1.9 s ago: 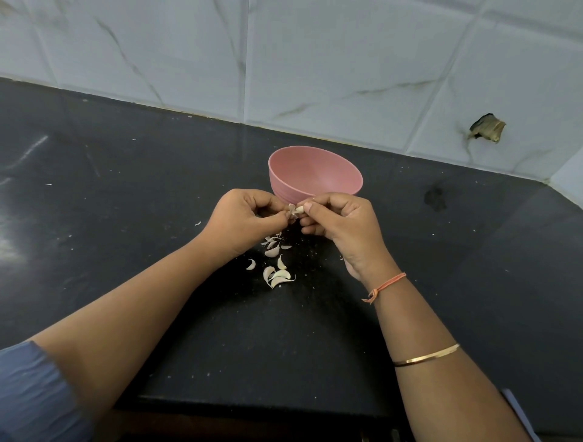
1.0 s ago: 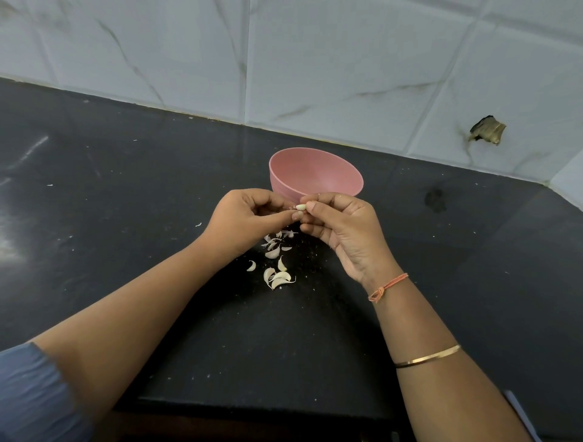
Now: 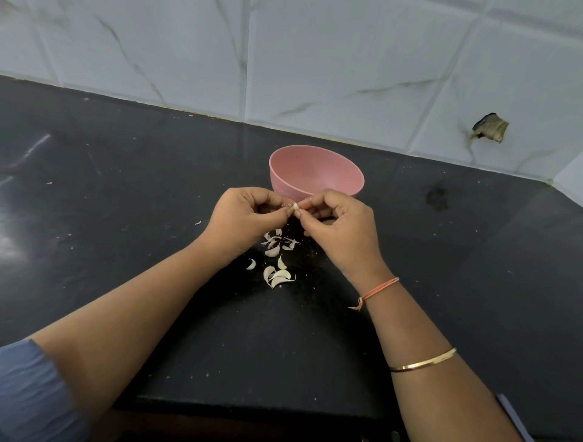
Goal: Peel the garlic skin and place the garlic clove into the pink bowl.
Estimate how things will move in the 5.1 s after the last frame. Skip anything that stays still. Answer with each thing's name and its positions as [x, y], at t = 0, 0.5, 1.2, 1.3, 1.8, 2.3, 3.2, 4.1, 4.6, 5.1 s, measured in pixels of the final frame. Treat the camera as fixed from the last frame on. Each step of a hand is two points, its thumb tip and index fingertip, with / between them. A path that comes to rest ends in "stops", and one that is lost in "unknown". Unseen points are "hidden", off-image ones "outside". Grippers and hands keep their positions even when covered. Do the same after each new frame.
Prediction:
left hand: [291, 212]/[296, 204] [291, 209]/[294, 204] [289, 200]/[288, 206] [287, 201]/[284, 207] [293, 204]/[301, 197] [286, 205]/[293, 202] [292, 204]/[299, 194] [279, 192]/[274, 196] [272, 204]/[283, 201] [263, 202]/[281, 208]
right hand: [298, 211]/[296, 206] [299, 204]/[301, 202] [300, 209]/[302, 205] [300, 207]/[304, 206] [296, 210]/[303, 197] [301, 204]/[299, 182] [301, 201]/[303, 191] [331, 186]/[324, 171] [293, 235]/[280, 231] [295, 241]/[282, 237]

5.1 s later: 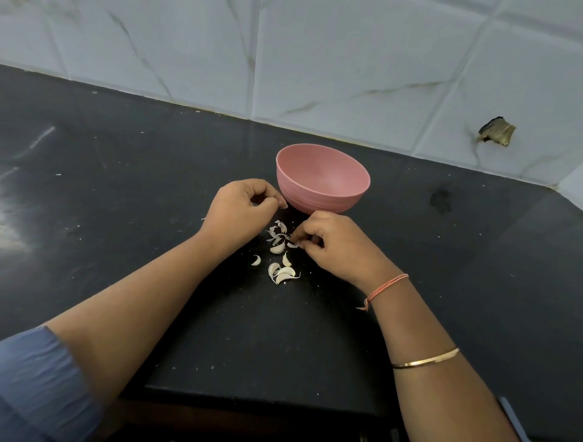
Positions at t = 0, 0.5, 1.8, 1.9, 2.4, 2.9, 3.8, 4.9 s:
plump garlic clove: [278, 249] [278, 249] [295, 230] [301, 228] [309, 216] [318, 204] [307, 211] [301, 211]
left hand: [269, 199]/[287, 206] [266, 198]/[284, 201] [265, 197]/[281, 200] [265, 197]/[282, 201] [264, 199]/[282, 203] [300, 213]/[307, 212] [302, 212]/[307, 212] [295, 213]/[295, 217]
right hand: [300, 239]/[287, 235] [305, 224]/[289, 219] [295, 234]/[292, 224] [302, 231]/[299, 219] [312, 238]/[301, 242] [319, 206]/[322, 197] [312, 216]/[307, 201] [302, 214]/[299, 206]

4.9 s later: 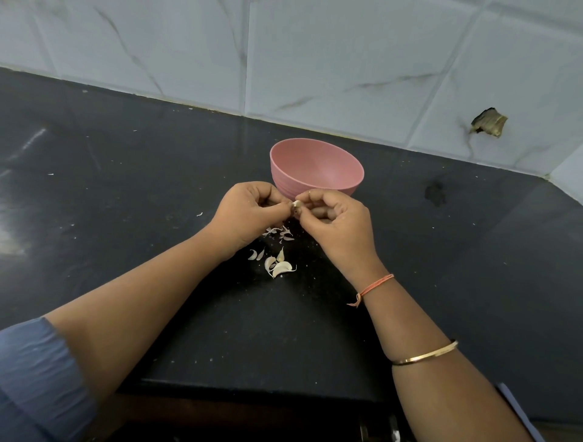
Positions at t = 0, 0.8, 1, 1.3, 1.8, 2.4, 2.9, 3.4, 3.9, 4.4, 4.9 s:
left hand: [290, 207]/[290, 211] [293, 202]/[293, 199] [296, 203]/[295, 203] [293, 207]/[296, 207] [286, 203]/[291, 205] [285, 201]/[286, 206] [280, 202]/[282, 208] [290, 202]/[291, 209] [294, 211]/[296, 213] [290, 213]/[291, 219] [293, 211]/[291, 217]
right hand: [297, 207]/[294, 199] [300, 206]/[299, 197] [300, 208]/[299, 199] [300, 212]/[299, 205] [297, 211]/[294, 205] [301, 207]/[292, 194] [299, 206]/[301, 197] [300, 211]/[305, 202] [301, 212]/[305, 214] [296, 216]/[301, 214] [295, 213]/[295, 204]

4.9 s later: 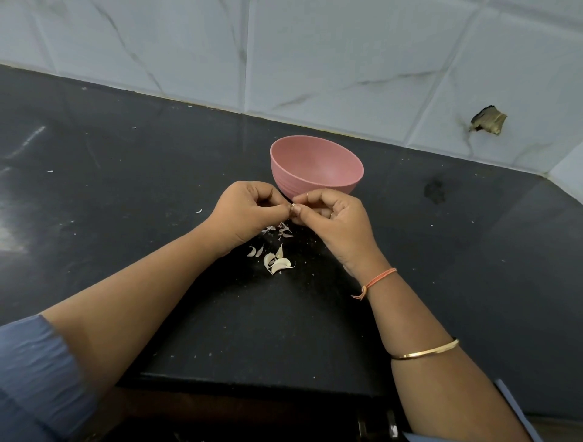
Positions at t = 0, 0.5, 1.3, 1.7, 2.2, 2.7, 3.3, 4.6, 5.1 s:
left hand: [292, 208]/[290, 214] [289, 202]/[288, 208] [285, 208]/[288, 210] [288, 209]/[288, 210] [281, 193]/[276, 205] [289, 198]/[292, 200] [289, 201]/[292, 202] [293, 196]/[295, 196] [289, 201]/[289, 202]
right hand: [294, 210]/[294, 201] [303, 201]/[301, 197] [293, 215]/[290, 198] [292, 212]/[290, 200] [301, 200]/[295, 189] [298, 206]/[296, 195] [297, 209]/[293, 198] [301, 203]/[300, 197] [297, 207]/[295, 202]

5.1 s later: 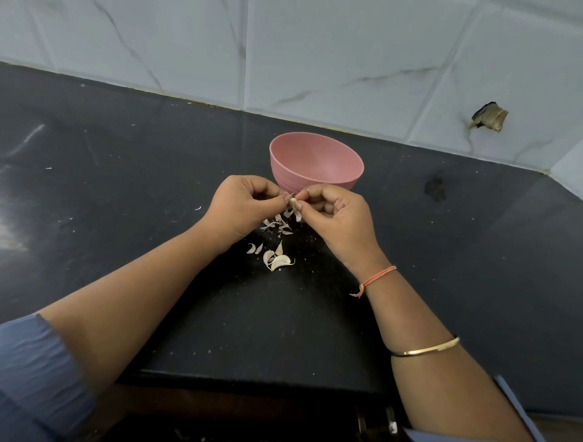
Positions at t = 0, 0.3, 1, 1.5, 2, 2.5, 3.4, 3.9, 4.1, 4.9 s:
left hand: [289, 198]/[288, 199] [288, 198]/[287, 201] [298, 201]/[301, 201] [287, 204]/[292, 207] [284, 204]/[298, 209] [284, 203]/[292, 208] [293, 200]/[293, 199] [291, 198]/[291, 198] [291, 197]/[291, 198] [280, 197]/[291, 189]
right hand: [296, 204]/[294, 199] [299, 199]/[294, 189] [302, 196]/[298, 187] [294, 205]/[295, 195] [300, 201]/[296, 190] [297, 210]/[294, 189] [291, 211]/[292, 195] [289, 213]/[294, 197] [293, 209]/[293, 186] [298, 203]/[295, 183]

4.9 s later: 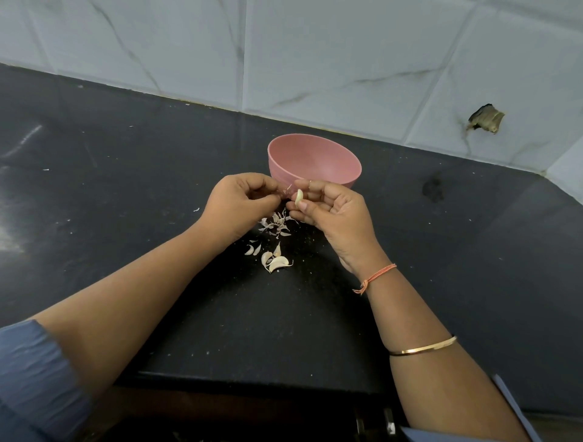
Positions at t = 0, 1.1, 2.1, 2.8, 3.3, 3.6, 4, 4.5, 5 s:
plump garlic clove: [299, 196] [294, 197] [297, 196] [297, 199] [300, 195] [300, 196] [300, 196] [306, 206] [322, 148]
left hand: [278, 198]/[289, 191] [287, 196]/[288, 198] [286, 193]/[285, 197] [291, 201]/[294, 199] [279, 187]/[280, 192] [278, 185]/[282, 188] [276, 184]/[281, 187] [270, 180]/[274, 185] [269, 174]/[261, 192]
right hand: [296, 205]/[293, 184] [292, 210]/[291, 190] [292, 208]/[295, 189] [291, 208]/[295, 196] [298, 202]/[300, 185] [297, 203]/[296, 186] [298, 206]/[294, 186] [304, 191]/[295, 195] [330, 140]/[329, 144]

